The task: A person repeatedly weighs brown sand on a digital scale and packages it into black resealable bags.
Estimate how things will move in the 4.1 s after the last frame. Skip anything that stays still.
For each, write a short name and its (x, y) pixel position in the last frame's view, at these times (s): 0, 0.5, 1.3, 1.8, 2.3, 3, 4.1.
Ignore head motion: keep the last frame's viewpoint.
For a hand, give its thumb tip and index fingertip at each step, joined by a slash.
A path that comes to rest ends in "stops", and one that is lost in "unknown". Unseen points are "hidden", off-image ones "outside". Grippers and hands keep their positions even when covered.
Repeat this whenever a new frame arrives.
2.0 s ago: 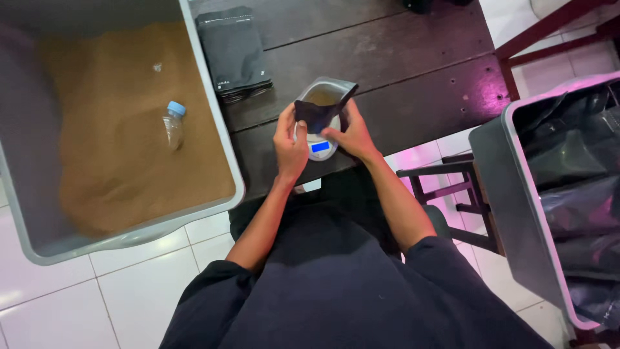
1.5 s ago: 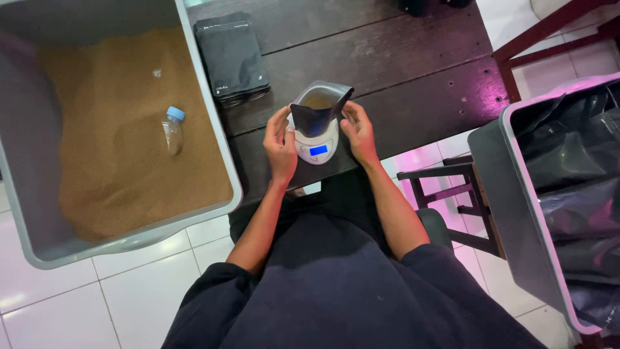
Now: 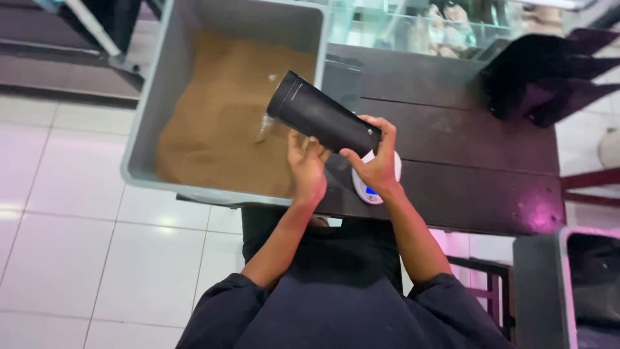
black resealable pouch: (325, 115) (296, 115) (312, 106) (382, 125) (394, 150) (394, 150) (364, 125)
left hand: (314, 137)/(302, 123) (299, 137)/(289, 124) (308, 131)/(293, 115) (359, 135)/(361, 119) (373, 153)/(379, 136) (369, 162)/(375, 137) (346, 136)/(349, 122)
right hand: (342, 152)/(373, 120) (312, 138)/(327, 99) (336, 142)/(356, 113) (362, 161)/(382, 136) (376, 173)/(397, 152) (407, 166)/(413, 152) (372, 167)/(412, 133)

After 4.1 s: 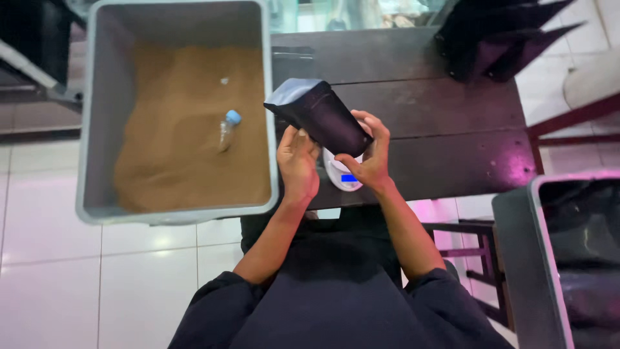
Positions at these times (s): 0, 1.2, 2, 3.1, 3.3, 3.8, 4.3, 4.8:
black resealable pouch: (321, 117) (255, 119) (321, 107) (361, 141) (361, 141) (361, 141) (347, 129) (294, 107)
left hand: (307, 131)/(307, 116) (267, 142)/(255, 127) (300, 127)/(294, 113) (335, 148)/(335, 123) (331, 149)/(332, 127) (337, 146)/(336, 128) (326, 136)/(325, 135) (283, 130)/(279, 121)
right hand: (337, 158)/(369, 117) (275, 145)/(272, 107) (321, 153)/(335, 115) (393, 148)/(385, 130) (387, 151)/(381, 134) (378, 153)/(380, 137) (368, 150)/(370, 144) (315, 150)/(345, 104)

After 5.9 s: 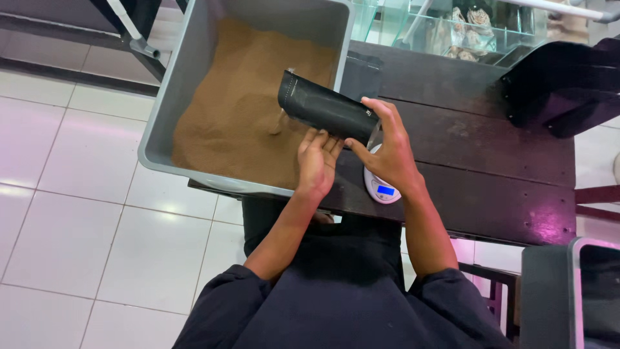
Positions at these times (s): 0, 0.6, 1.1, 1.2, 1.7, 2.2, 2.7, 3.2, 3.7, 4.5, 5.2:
black resealable pouch: (328, 108) (348, 102) (404, 136) (407, 140) (405, 152) (403, 153) (403, 153) (410, 156) (456, 183) (458, 201) (459, 198)
left hand: (327, 130)/(326, 120) (337, 124)/(329, 105) (381, 137)/(389, 124) (384, 141)/(394, 130) (383, 153)/(391, 133) (379, 153)/(388, 135) (384, 151)/(386, 137) (392, 148)/(391, 146) (440, 172)/(442, 170) (454, 200)/(459, 191) (469, 197)/(469, 190)
right hand: (346, 139)/(364, 98) (363, 152)/(384, 118) (386, 165)/(405, 143) (389, 170)/(408, 148) (415, 168)/(424, 148) (416, 169)/(421, 155) (409, 168)/(418, 156) (417, 168)/(419, 169) (458, 199)/(461, 202) (459, 202)/(467, 196) (464, 198)/(473, 195)

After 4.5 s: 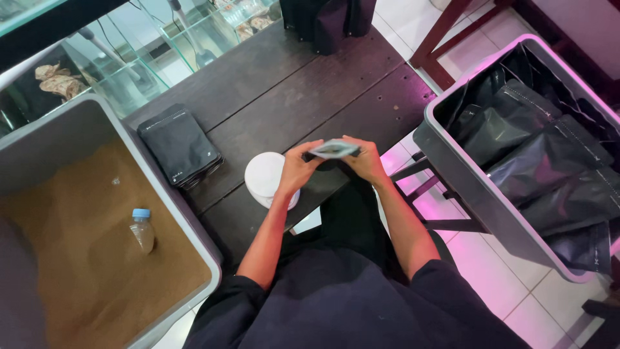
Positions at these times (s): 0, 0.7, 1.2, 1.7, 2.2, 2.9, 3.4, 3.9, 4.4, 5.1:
black resealable pouch: (333, 153) (330, 152) (331, 154) (329, 154) (327, 155) (326, 155) (327, 158) (334, 120) (350, 57) (367, 29)
left hand: (328, 157)/(325, 148) (331, 150)/(326, 145) (329, 146)/(326, 142) (326, 147)/(323, 141) (319, 148)/(320, 144) (320, 147)/(324, 141) (328, 169)/(321, 143) (337, 129)/(328, 107) (353, 69)/(340, 62) (370, 45)/(354, 27)
right hand: (333, 154)/(334, 145) (334, 147)/(338, 139) (329, 147)/(333, 142) (333, 146)/(336, 141) (338, 147)/(341, 142) (333, 146)/(336, 142) (325, 172)/(329, 143) (329, 132)/(344, 103) (348, 79)/(367, 49) (364, 79)/(363, 76)

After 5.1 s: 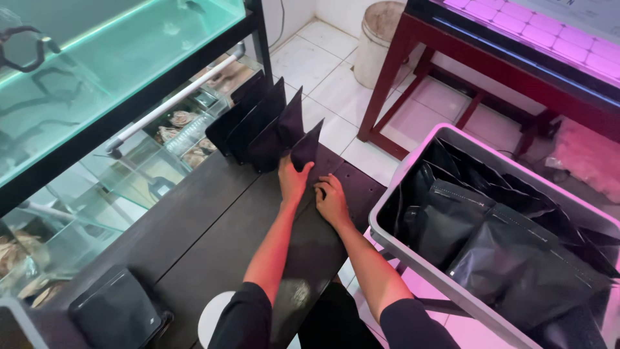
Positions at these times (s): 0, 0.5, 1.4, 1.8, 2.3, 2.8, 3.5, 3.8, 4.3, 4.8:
black resealable pouch: (306, 147) (310, 134) stops
empty black resealable pouch: (116, 310) (116, 310) (116, 310) (116, 310) (116, 310) (116, 310) (105, 305) (82, 327) (167, 312) outside
left hand: (313, 160)/(294, 148) (317, 148)/(298, 142) (314, 189)/(302, 174) (314, 218)/(313, 204) (298, 236)/(296, 222) (176, 300)/(157, 290) outside/(142, 345) outside (141, 348)/(128, 347) outside/(140, 343)
right hand: (317, 188)/(314, 185) (318, 188)/(316, 186) (318, 191)/(318, 184) (314, 214)/(312, 204) (297, 231)/(295, 217) (169, 290)/(158, 276) (131, 330)/(128, 326) (105, 315)/(111, 310) (185, 267)/(172, 267) outside

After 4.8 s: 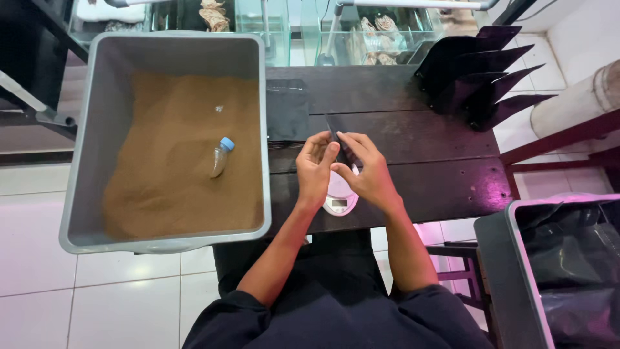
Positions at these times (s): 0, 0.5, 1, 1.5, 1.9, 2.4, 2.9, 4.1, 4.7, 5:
empty black resealable pouch: (338, 143) (318, 143) (316, 148) (319, 146) (343, 133) (358, 145) (360, 151) (360, 158) (356, 160) (311, 166)
left hand: (335, 144)/(330, 133) (344, 153)/(336, 134) (345, 163)/(342, 144) (352, 155)/(343, 124) (372, 173)/(381, 142) (334, 128)/(323, 109) (336, 127)/(327, 114) (319, 135)/(322, 139) (353, 185)/(335, 133) (329, 199)/(313, 133)
right hand: (331, 166)/(338, 134) (352, 160)/(347, 140) (358, 158)/(355, 157) (364, 153)/(358, 150) (369, 180)/(365, 157) (387, 182)/(379, 158) (384, 193)/(377, 165) (389, 194)/(383, 187) (376, 185)/(393, 183) (327, 199)/(349, 179)

